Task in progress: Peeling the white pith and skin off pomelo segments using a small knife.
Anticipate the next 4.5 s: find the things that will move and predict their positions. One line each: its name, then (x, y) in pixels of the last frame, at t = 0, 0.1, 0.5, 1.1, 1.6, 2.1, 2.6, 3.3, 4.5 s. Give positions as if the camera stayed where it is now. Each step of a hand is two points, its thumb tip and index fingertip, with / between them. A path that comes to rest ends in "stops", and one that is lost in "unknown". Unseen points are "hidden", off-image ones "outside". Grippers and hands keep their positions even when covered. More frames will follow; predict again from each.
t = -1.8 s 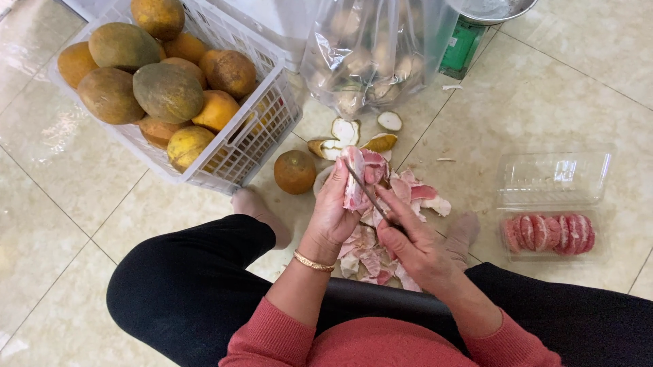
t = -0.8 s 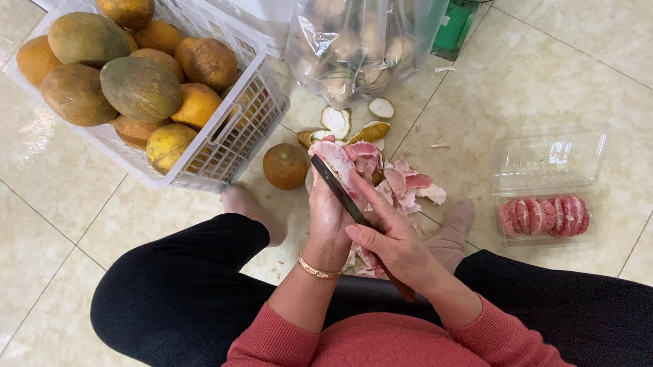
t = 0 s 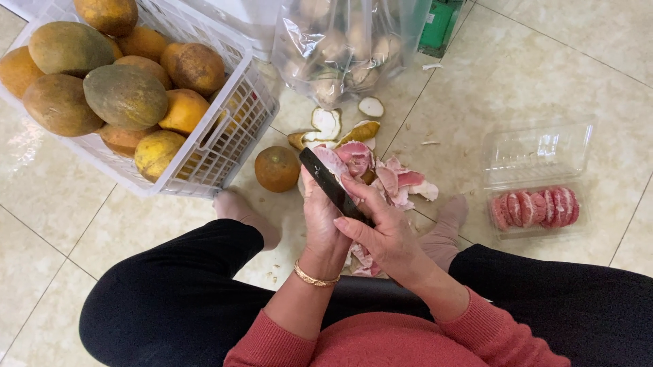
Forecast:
small knife with wooden handle: (348, 208) (347, 205) (374, 204) (395, 236) (375, 205) (390, 204) (377, 205) (381, 202) (393, 205)
pink pomelo segment: (330, 166) (332, 167) (342, 176) (351, 176) (351, 177) (356, 185) (350, 180) (358, 184) (361, 186)
left hand: (314, 164)/(322, 154) (317, 167)/(322, 159) (322, 158)/(339, 154) (363, 184)/(350, 149) (361, 191)/(356, 160) (357, 195)/(361, 161) (357, 200)/(358, 169) (368, 202)/(363, 166) (365, 203)/(364, 168)
right hand: (343, 228)/(342, 185) (340, 218)/(342, 183) (378, 194)/(361, 181) (373, 209)/(370, 162) (366, 214)/(365, 165) (394, 200)/(374, 172) (367, 216)/(369, 164) (379, 202)/(372, 167) (402, 193)/(380, 171)

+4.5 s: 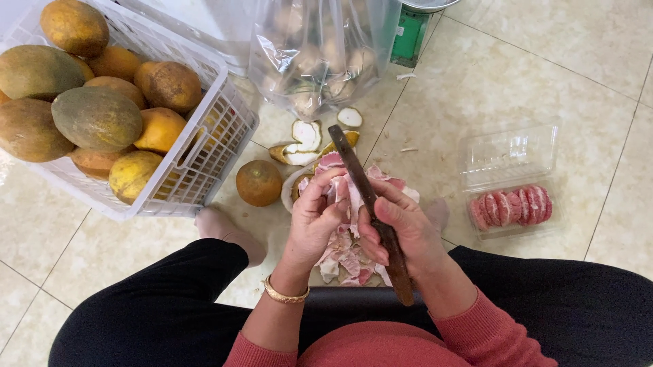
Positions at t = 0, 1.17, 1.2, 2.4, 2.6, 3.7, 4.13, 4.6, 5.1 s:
small knife with wooden handle: (373, 210) (369, 242) (369, 242) (382, 228) (375, 240) (346, 236) (344, 236) (333, 229) (375, 229)
pink pomelo segment: (342, 194) (308, 182) (310, 182) (284, 178) (295, 182) (317, 183) (324, 184) (337, 182) (324, 187)
left hand: (347, 210)/(344, 175) (293, 168)/(297, 147) (289, 167)/(296, 145) (256, 167)/(272, 153) (269, 166)/(287, 150) (294, 160)/(317, 161) (310, 166)/(332, 167) (326, 175)/(332, 166) (304, 164)/(328, 157)
right hand: (381, 198)/(359, 177) (358, 192)/(359, 199) (356, 180)/(353, 190) (377, 243)/(389, 194) (373, 229)/(378, 171) (337, 254)/(340, 193) (337, 257)/(344, 195) (336, 248)/(334, 205) (405, 224)/(390, 193)

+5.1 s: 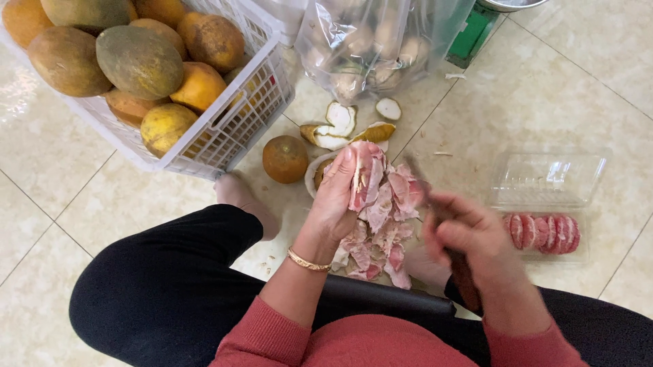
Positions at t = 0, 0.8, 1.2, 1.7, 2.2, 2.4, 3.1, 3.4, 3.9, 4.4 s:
small knife with wooden handle: (442, 226) (414, 224) (421, 214) (426, 215) (401, 220) (374, 238) stops
pink pomelo segment: (364, 174) (363, 157) (366, 159) (363, 156) (356, 158) (361, 163) (362, 170) (339, 168) (342, 160) (343, 166)
left hand: (349, 147)/(373, 144) (369, 168)/(353, 136) (379, 172)/(357, 139) (365, 166)/(348, 136) (351, 167)/(339, 139) (358, 172)/(350, 146) (362, 161)/(366, 145) (323, 147)/(330, 136) (337, 150)/(333, 136) (328, 147)/(335, 153)
right hand: (444, 228)/(433, 193) (397, 214)/(401, 169) (401, 209)/(406, 169) (411, 207)/(405, 170) (394, 206)/(407, 186) (382, 219)/(390, 201) (382, 161)/(389, 150) (373, 190)/(382, 186) (351, 185)/(373, 161) (355, 180)/(366, 186)

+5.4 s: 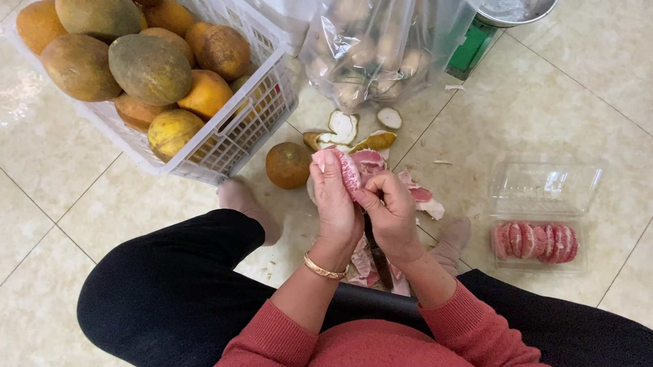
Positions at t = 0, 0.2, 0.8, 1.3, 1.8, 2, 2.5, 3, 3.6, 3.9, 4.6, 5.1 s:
small knife with wooden handle: (374, 246) (374, 246) (374, 246) (374, 246) (374, 246) (374, 246) (368, 248) (413, 223) (408, 209) (375, 222) (387, 217) (388, 216)
pink pomelo segment: (344, 172) (351, 176) (363, 167) (385, 175) (381, 174) (376, 174) (344, 160) (332, 153) (339, 169) (345, 172) (351, 177) (354, 181)
left hand: (332, 150)/(343, 160) (329, 146)/(341, 158) (345, 156)/(337, 161) (387, 180)/(376, 153) (373, 178)/(373, 157) (368, 175)/(368, 155) (337, 164)/(331, 143) (327, 158)/(318, 136) (320, 152)/(336, 140) (320, 158)/(334, 142) (333, 160)/(353, 151) (334, 156)/(354, 157)
right hand: (355, 188)/(366, 198) (375, 178)/(383, 190) (400, 189)/(399, 185) (399, 175)/(413, 142) (412, 177)/(407, 167) (416, 180)/(405, 177) (366, 263)/(371, 227) (432, 204)/(402, 243) (409, 227)/(406, 164) (373, 220)/(364, 172) (391, 210)/(365, 172) (406, 191)/(387, 242)

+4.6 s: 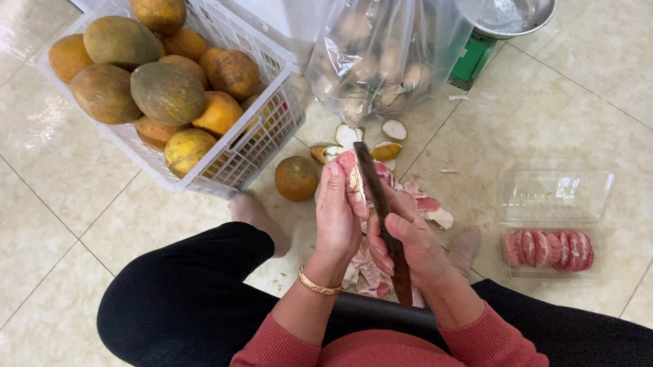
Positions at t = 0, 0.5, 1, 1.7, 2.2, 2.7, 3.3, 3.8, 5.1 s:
small knife with wooden handle: (385, 219) (383, 217) (389, 205) (387, 203) (381, 203) (381, 204) (380, 211) (380, 213) (398, 221)
pink pomelo segment: (352, 182) (354, 186) (363, 186) (367, 186) (366, 186) (364, 192) (366, 193) (356, 190) (340, 186)
left hand: (334, 168)/(353, 158) (335, 163)/(354, 163) (355, 171)/(369, 156) (353, 174)/(367, 160) (352, 175)/(365, 160) (350, 173)/(374, 165) (363, 181)/(371, 166) (342, 178)/(359, 161) (307, 171)/(327, 158)
right hand: (390, 213)/(364, 177) (402, 194)/(387, 244) (387, 205)/(381, 158) (393, 204)/(378, 164) (391, 206)/(378, 167) (408, 204)/(384, 173) (398, 209)/(380, 182) (400, 209)/(376, 178) (397, 201)/(399, 187)

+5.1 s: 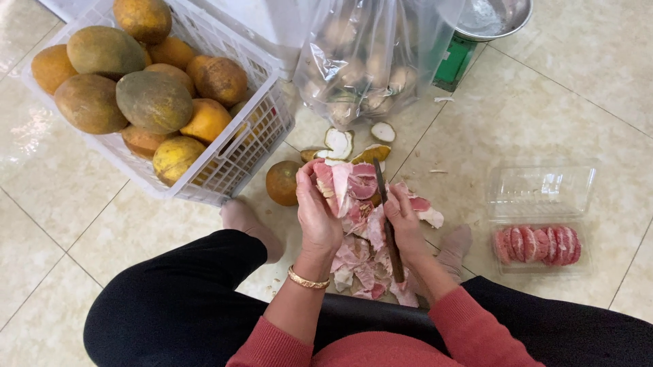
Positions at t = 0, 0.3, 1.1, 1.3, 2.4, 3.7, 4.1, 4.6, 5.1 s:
small knife with wooden handle: (388, 220) (362, 258) stops
pink pomelo segment: (331, 187) (329, 181) (334, 182) (335, 184) (355, 193) (365, 188) (364, 196) stops
left hand: (297, 173)/(317, 160) (293, 174)/(308, 157) (319, 168)/(324, 156) (316, 163)/(333, 155) (343, 170)/(355, 160) (355, 176)/(361, 154) (347, 175)/(358, 164) (346, 173)/(357, 165) (339, 172)/(350, 162)
right hand: (389, 200)/(390, 187) (380, 210)/(387, 197) (341, 195)/(351, 208) (347, 191)/(355, 204) (380, 184)/(397, 193) (363, 183)/(375, 178) (372, 181)/(374, 187) (373, 184)/(373, 185) (372, 190)/(378, 190)

